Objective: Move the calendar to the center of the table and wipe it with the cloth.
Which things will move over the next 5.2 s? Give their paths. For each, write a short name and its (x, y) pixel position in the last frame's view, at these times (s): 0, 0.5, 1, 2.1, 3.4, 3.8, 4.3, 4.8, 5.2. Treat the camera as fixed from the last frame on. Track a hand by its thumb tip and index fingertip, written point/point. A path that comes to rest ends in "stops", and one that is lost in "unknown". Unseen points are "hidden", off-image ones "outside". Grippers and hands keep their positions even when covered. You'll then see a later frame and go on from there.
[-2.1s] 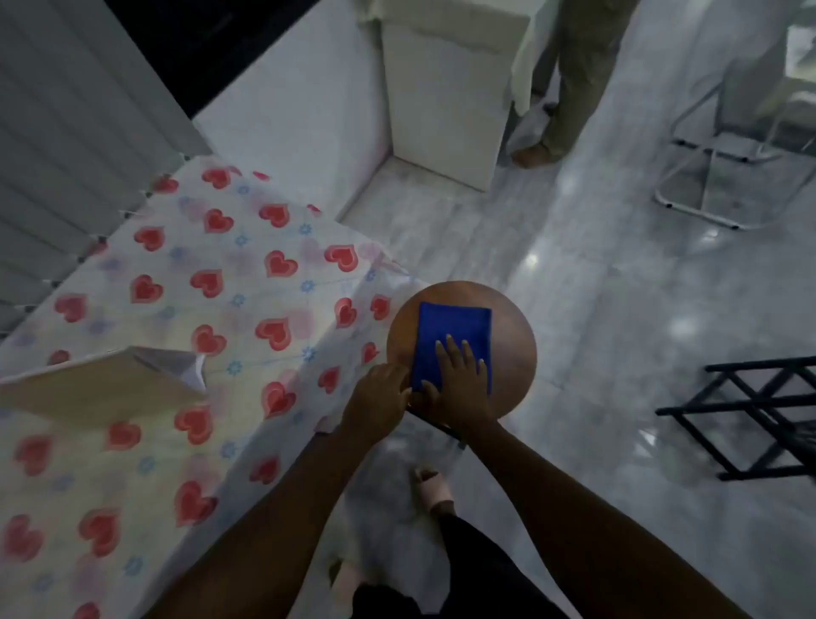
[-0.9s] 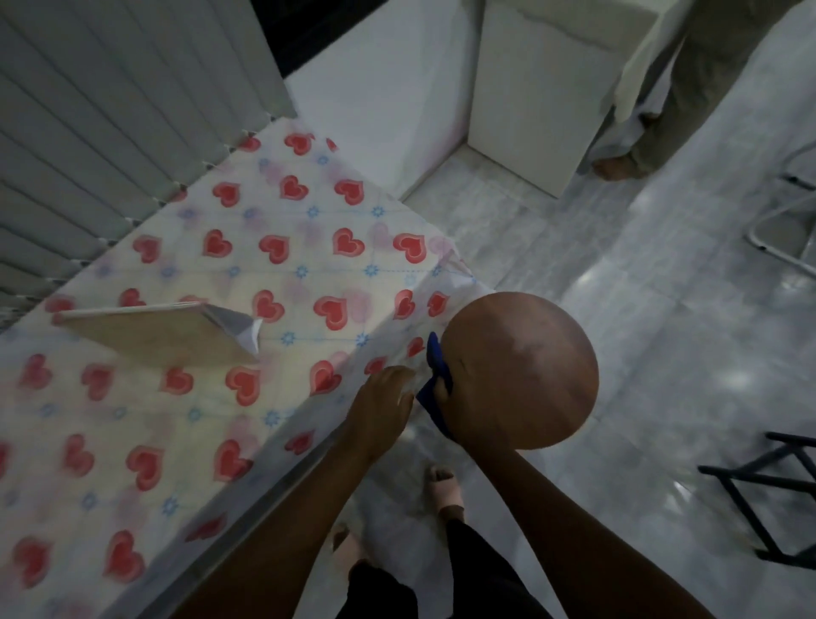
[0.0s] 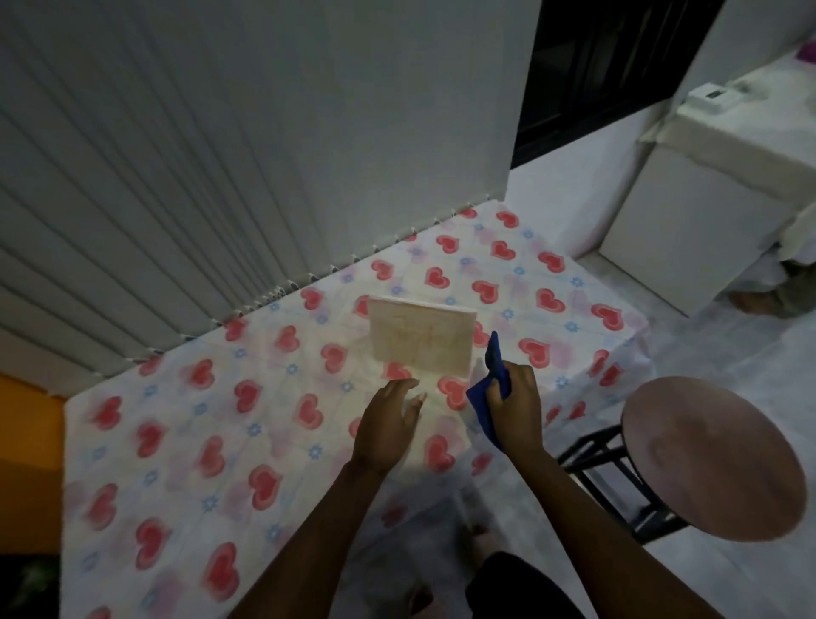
blue cloth: (488, 389) (469, 350) (451, 317) (383, 343) (360, 347) (356, 367) (341, 363) stops
cream desk calendar: (422, 336) (422, 336) (402, 321) (339, 371) (338, 379) (344, 375) stops
left hand: (422, 397)/(419, 382) (366, 331)/(361, 317) (354, 312)/(360, 320) (292, 373)/(293, 381) (323, 422)/(295, 381) (323, 422)/(294, 380) (323, 421)/(290, 379) stops
right hand: (497, 387)/(496, 385) (475, 340)/(468, 347) (458, 306)/(454, 305) (388, 341)/(389, 341) (341, 370)/(331, 352) (334, 395)/(325, 377) (316, 386)/(307, 367) (306, 387)/(297, 370) (312, 391)/(301, 375)

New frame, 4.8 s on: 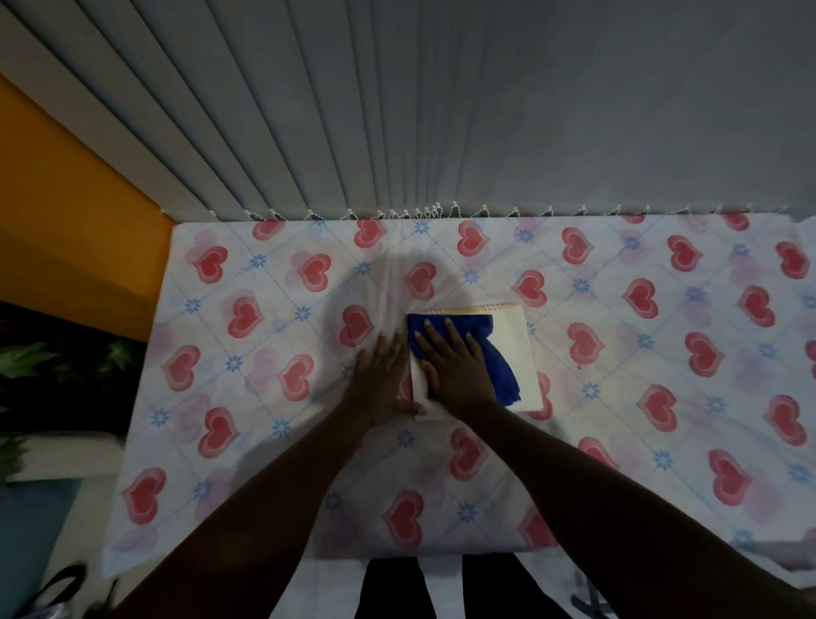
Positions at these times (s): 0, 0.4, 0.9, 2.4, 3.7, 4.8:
blue cloth: (464, 350) (470, 357) (476, 374) (523, 358) (474, 366) (506, 381)
right hand: (425, 361)/(421, 331) (429, 370)/(424, 340) (436, 392)/(430, 361) (484, 356)/(493, 327) (434, 380)/(431, 347) (463, 396)/(468, 361)

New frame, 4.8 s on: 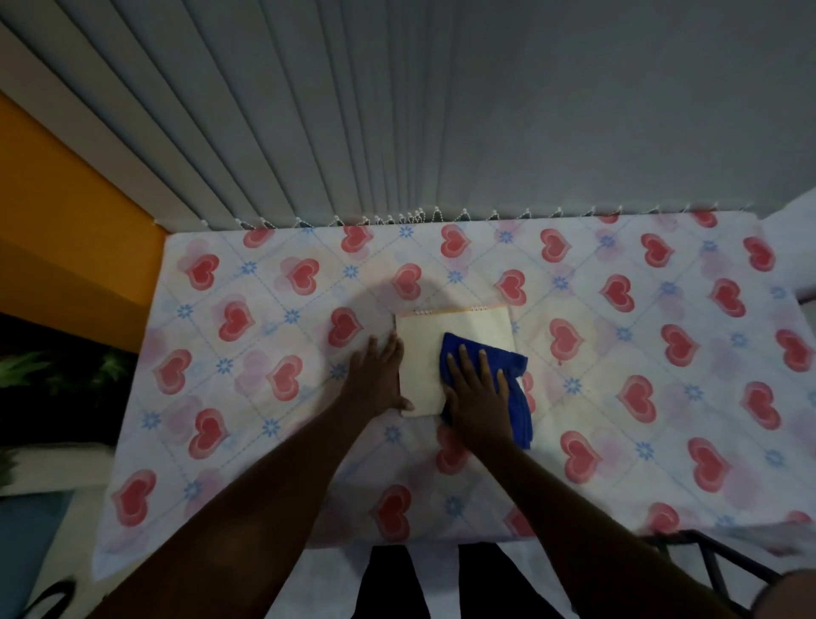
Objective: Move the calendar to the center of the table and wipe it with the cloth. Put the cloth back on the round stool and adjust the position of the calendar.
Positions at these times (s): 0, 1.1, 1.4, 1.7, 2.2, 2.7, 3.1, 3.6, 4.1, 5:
blue cloth: (490, 375) (493, 354) (478, 371) (494, 375) (482, 415) (550, 521) outside outside outside outside
left hand: (414, 407)/(397, 338) (414, 407)/(399, 339) (414, 407)/(399, 339) (413, 408)/(399, 344) (418, 438)/(417, 395) (495, 494)/(508, 467) (704, 607)/(712, 583) outside outside (611, 505)/(622, 482)
right hand: (448, 391)/(453, 358) (455, 363)/(459, 332) (440, 385)/(440, 353) (457, 392)/(463, 355) (467, 424)/(462, 402) (564, 520)/(569, 493) outside outside outside (671, 522)/(686, 491)

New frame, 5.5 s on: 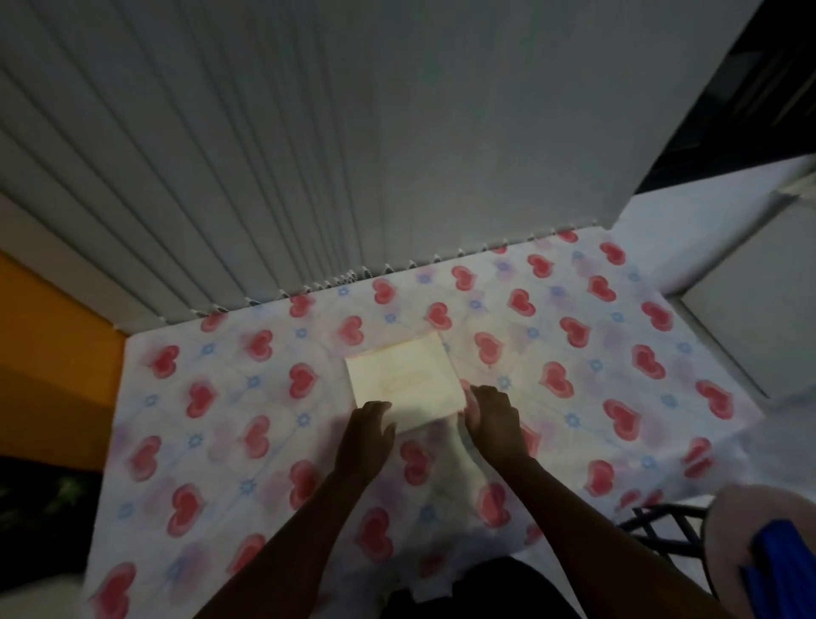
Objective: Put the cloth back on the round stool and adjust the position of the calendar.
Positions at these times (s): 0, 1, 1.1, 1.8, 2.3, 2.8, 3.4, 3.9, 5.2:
cream desk calendar: (405, 382) (405, 385) (404, 386) (403, 385) (407, 381) (398, 356) (405, 362) (382, 299) (376, 285)
left hand: (392, 423)/(389, 405) (360, 385)/(359, 393) (361, 390)/(355, 389) (361, 397)/(354, 386) (361, 379)/(349, 380) (354, 355)/(336, 345) (359, 360)/(357, 359) (330, 295)/(321, 278) (334, 287)/(326, 268)
right hand: (464, 411)/(471, 391) (447, 350)/(447, 356) (449, 354)/(451, 357) (445, 356)/(445, 362) (441, 330)/(440, 349) (446, 308)/(433, 322) (452, 330)/(445, 327) (431, 273)/(424, 264) (421, 263)/(415, 255)

